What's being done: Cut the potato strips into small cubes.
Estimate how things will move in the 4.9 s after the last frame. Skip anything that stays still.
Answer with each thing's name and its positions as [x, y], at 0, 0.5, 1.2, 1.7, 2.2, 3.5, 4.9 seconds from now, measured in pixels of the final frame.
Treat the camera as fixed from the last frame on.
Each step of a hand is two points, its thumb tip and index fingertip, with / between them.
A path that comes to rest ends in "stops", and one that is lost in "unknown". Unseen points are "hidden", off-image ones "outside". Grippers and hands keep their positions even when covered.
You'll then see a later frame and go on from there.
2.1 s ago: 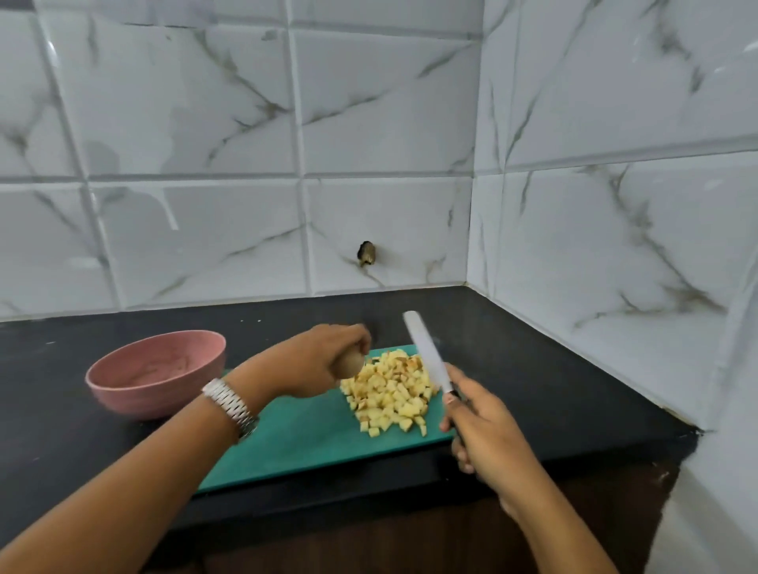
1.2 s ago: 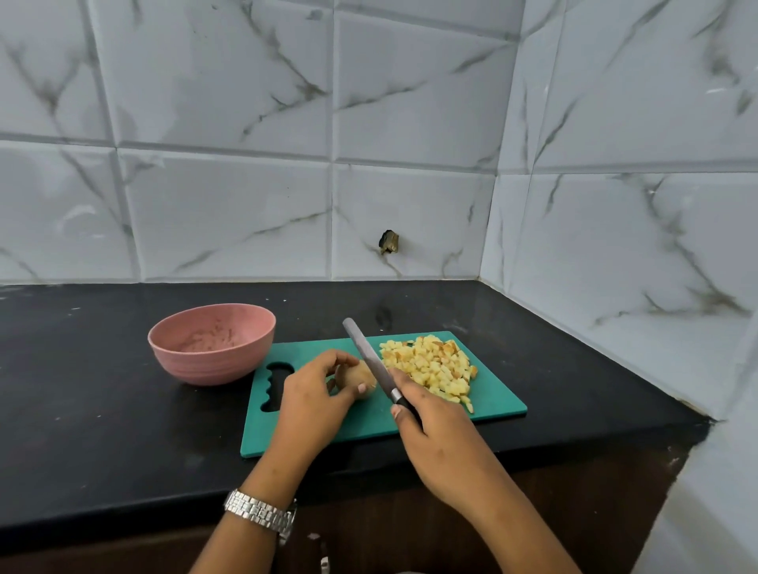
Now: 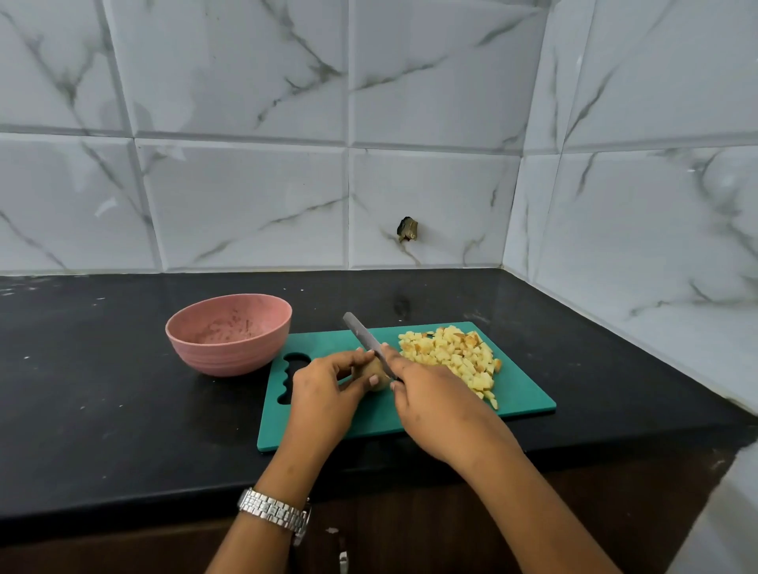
kitchen knife with black handle: [374, 349] [385, 358] [387, 382] [395, 380] [403, 378] [387, 262] [364, 279]
brown potato: [374, 372] [377, 373] [372, 368] [371, 367] [355, 363] [350, 364] [355, 369]
brown potato half: hidden hidden hidden hidden [390, 365] [394, 307] [384, 331]
left hand: [375, 374]/[373, 346] [377, 374]/[378, 346] [373, 371]/[368, 344] [374, 375]/[367, 350] [356, 354]/[351, 341] [335, 336]/[332, 355] [360, 378]/[351, 344]
right hand: [394, 374]/[381, 329] [412, 406]/[392, 344] [416, 416]/[385, 355] [410, 423]/[380, 363] [414, 399]/[398, 353] [404, 310]/[395, 296] [378, 319]/[382, 307]

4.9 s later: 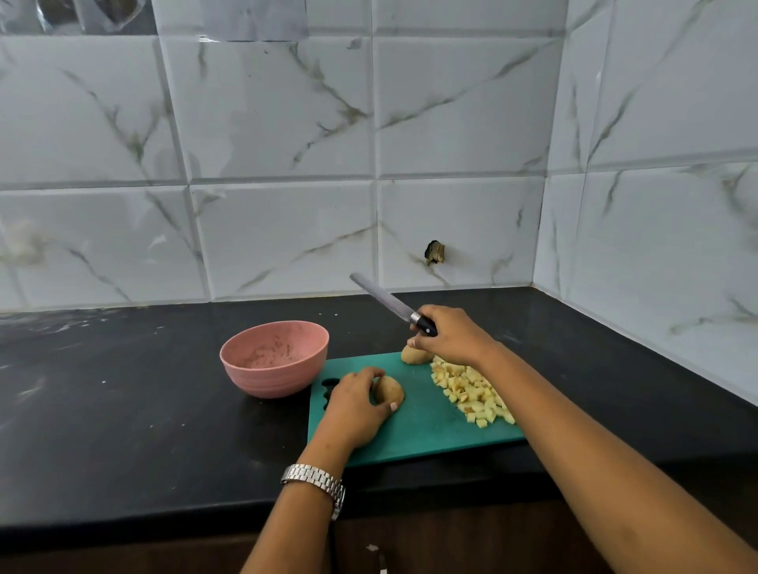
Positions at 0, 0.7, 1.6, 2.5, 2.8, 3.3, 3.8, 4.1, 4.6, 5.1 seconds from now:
kitchen knife with black handle: [394, 305] [420, 395] [412, 396] [416, 396] [405, 393] [417, 412] [411, 398] [397, 390] [421, 421] [409, 405]
brown potato: [388, 392] [408, 407] stops
left hand: [394, 400]/[384, 367] [410, 407]/[399, 386] [407, 408]/[397, 385] [403, 403]/[395, 376] [401, 402]/[395, 376] [403, 406]/[394, 382] [400, 404]/[395, 380] [395, 405]/[395, 383] stops
right hand: [410, 343]/[413, 331] [435, 425]/[426, 378] [448, 450]/[420, 386] [433, 418]/[420, 378] [435, 436]/[412, 378] [439, 442]/[418, 391] [433, 438]/[414, 379] [429, 442]/[404, 379] [446, 450]/[421, 398] [433, 444]/[414, 385]

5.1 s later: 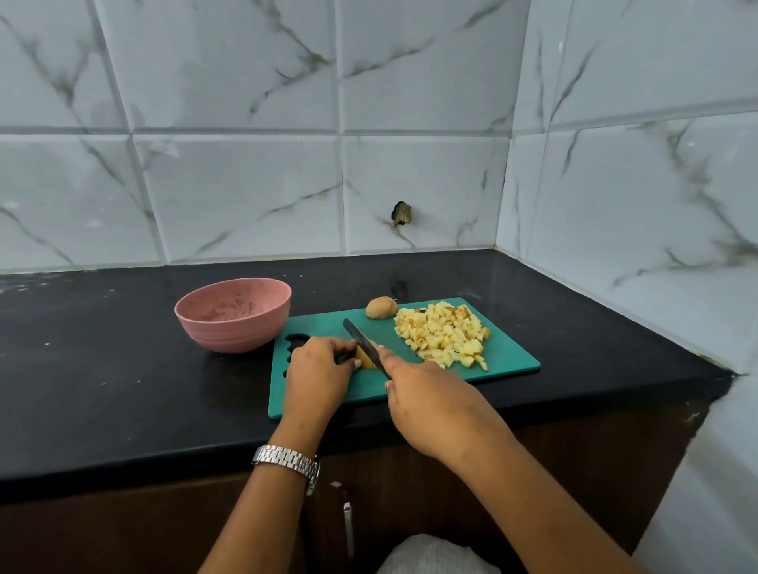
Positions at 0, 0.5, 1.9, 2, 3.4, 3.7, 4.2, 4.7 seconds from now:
kitchen knife with black handle: [370, 350] [352, 343] [367, 312] [369, 310] [399, 320] [401, 354] [385, 349] [408, 372]
brown potato: [366, 356] [367, 354] [359, 344] [356, 342] [349, 327] stops
small potato slice: hidden hidden [376, 350] [376, 349] [391, 364] [392, 366] [387, 364] [376, 358]
left hand: [356, 353]/[356, 337] [342, 352]/[355, 340] [354, 351]/[371, 338] [348, 348]/[365, 335] [394, 354]/[387, 345] [392, 356]/[385, 349] [386, 353]/[382, 348] [370, 345]/[367, 325]
right hand: [392, 385]/[375, 332] [385, 385]/[361, 334] [384, 352]/[387, 348] [383, 348]/[389, 345] [402, 356]/[409, 355] [409, 378]/[402, 336] [414, 388]/[391, 336] [434, 399]/[416, 351]

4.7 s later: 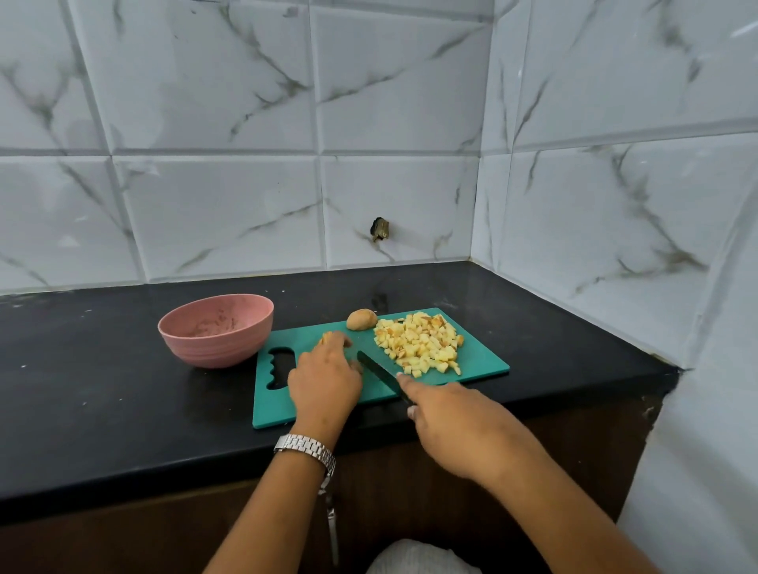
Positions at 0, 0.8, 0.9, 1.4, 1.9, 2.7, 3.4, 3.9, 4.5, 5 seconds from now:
kitchen knife with black handle: [386, 378] [396, 365] [393, 363] [387, 357] [382, 355] [373, 363] [383, 368] [387, 361] [368, 363] [368, 365]
small potato slice: [356, 367] [380, 367] [380, 368] [378, 369] [378, 370] [369, 372] [364, 368] [361, 364] stops
left hand: [351, 354]/[347, 336] [382, 360]/[368, 361] [382, 360]/[368, 360] [373, 364]/[368, 362] [374, 362]/[367, 358] [367, 364]/[367, 362] [353, 352]/[356, 345] stops
right hand: [410, 402]/[393, 358] [414, 387]/[406, 345] [411, 387]/[402, 344] [413, 398]/[397, 345] [406, 394]/[391, 342] [404, 419]/[381, 355] [397, 390]/[387, 353] [400, 380]/[392, 341] [395, 406]/[376, 351] [392, 405]/[375, 350]

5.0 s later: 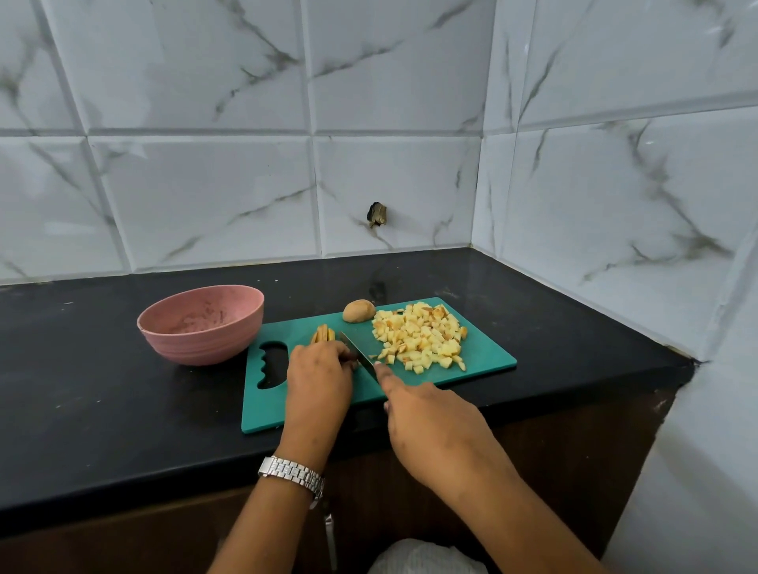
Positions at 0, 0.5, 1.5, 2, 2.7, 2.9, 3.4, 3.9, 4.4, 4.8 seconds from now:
kitchen knife with black handle: [366, 362] [371, 357] [384, 357] [389, 353] [386, 353] [387, 353] [387, 352] [390, 351] [388, 351] [379, 357]
pale yellow potato slice: hidden hidden hidden hidden hidden hidden [337, 339] [332, 343] [353, 369] [353, 369]
left hand: [348, 347]/[351, 341] [352, 348]/[346, 347] [351, 350]/[358, 342] [329, 347]/[323, 322] [334, 331]/[320, 331] [327, 329]/[321, 337] [333, 336]/[341, 317] [341, 343]/[337, 332] [352, 354]/[350, 353] [358, 378]/[354, 349]
right hand: [393, 405]/[374, 346] [394, 398]/[378, 340] [405, 385]/[391, 337] [404, 375]/[394, 334] [396, 377]/[391, 332] [398, 376]/[391, 333] [398, 374]/[393, 333] [402, 372]/[395, 331] [398, 373]/[392, 329] [391, 384]/[385, 334]

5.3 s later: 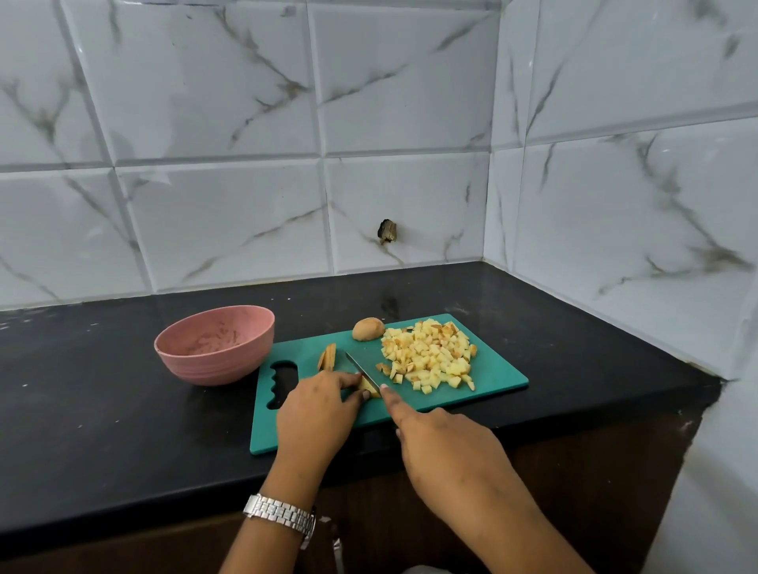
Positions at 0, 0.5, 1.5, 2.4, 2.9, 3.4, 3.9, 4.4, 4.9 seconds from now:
kitchen knife with black handle: [371, 381] [370, 385] [363, 386] [396, 384] [395, 375] [399, 383] [381, 381] [375, 385] [362, 396]
pale yellow potato slice: [367, 388] [367, 386] [367, 385] [365, 384] [345, 364] stops
pale yellow potato strip: hidden [373, 382] [373, 382] [373, 382] [373, 382] [372, 381] [367, 384] [363, 387] [352, 393]
left hand: [368, 381]/[361, 364] [366, 376]/[360, 362] [359, 377]/[355, 377] [379, 378]/[366, 365] [324, 365]/[345, 357] [370, 375]/[361, 372] [361, 375]/[358, 369] [358, 379]/[357, 372] [350, 381]/[349, 375]
right hand: [407, 430]/[382, 370] [408, 432]/[380, 376] [400, 442]/[374, 380] [405, 404]/[401, 357] [407, 394]/[402, 349] [411, 403]/[400, 355] [419, 422]/[390, 367] [406, 431]/[383, 371] [399, 446]/[373, 382]

